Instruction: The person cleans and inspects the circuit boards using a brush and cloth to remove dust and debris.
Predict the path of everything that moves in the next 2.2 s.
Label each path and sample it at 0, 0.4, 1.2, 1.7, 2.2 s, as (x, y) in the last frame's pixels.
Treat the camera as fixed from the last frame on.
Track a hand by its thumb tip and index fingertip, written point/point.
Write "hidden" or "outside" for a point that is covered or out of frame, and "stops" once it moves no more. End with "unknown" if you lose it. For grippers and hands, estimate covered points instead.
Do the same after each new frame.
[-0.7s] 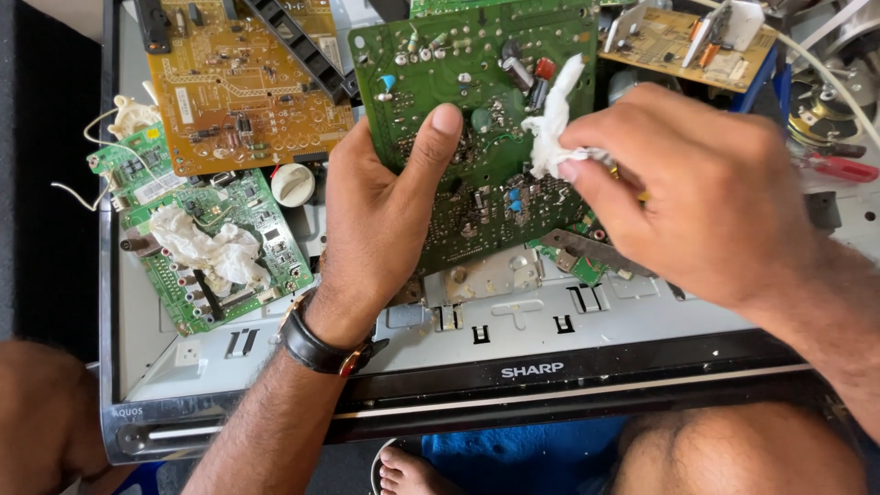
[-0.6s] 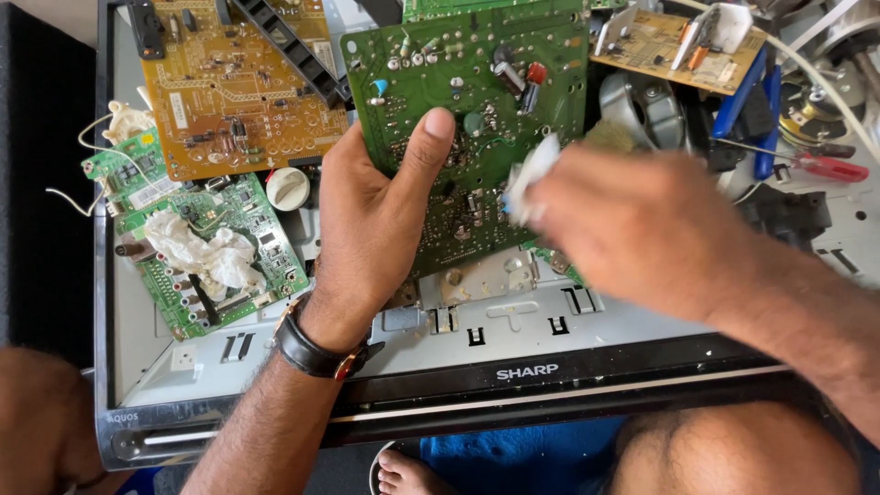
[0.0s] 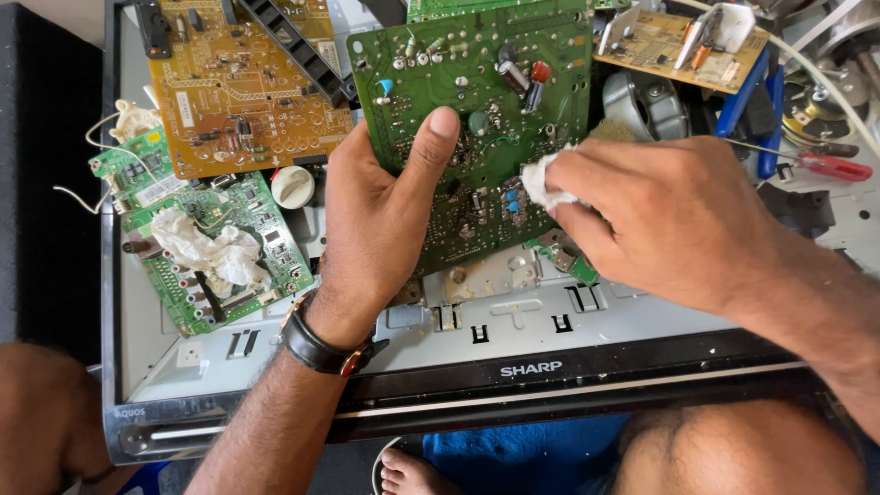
crumpled white tissue: (547, 180) (572, 128) (546, 167) (501, 290) (515, 295)
right hand: (553, 207)/(554, 199) (580, 158)/(588, 150) (544, 210)/(549, 204) (535, 313)/(510, 249) (581, 266)/(583, 237)

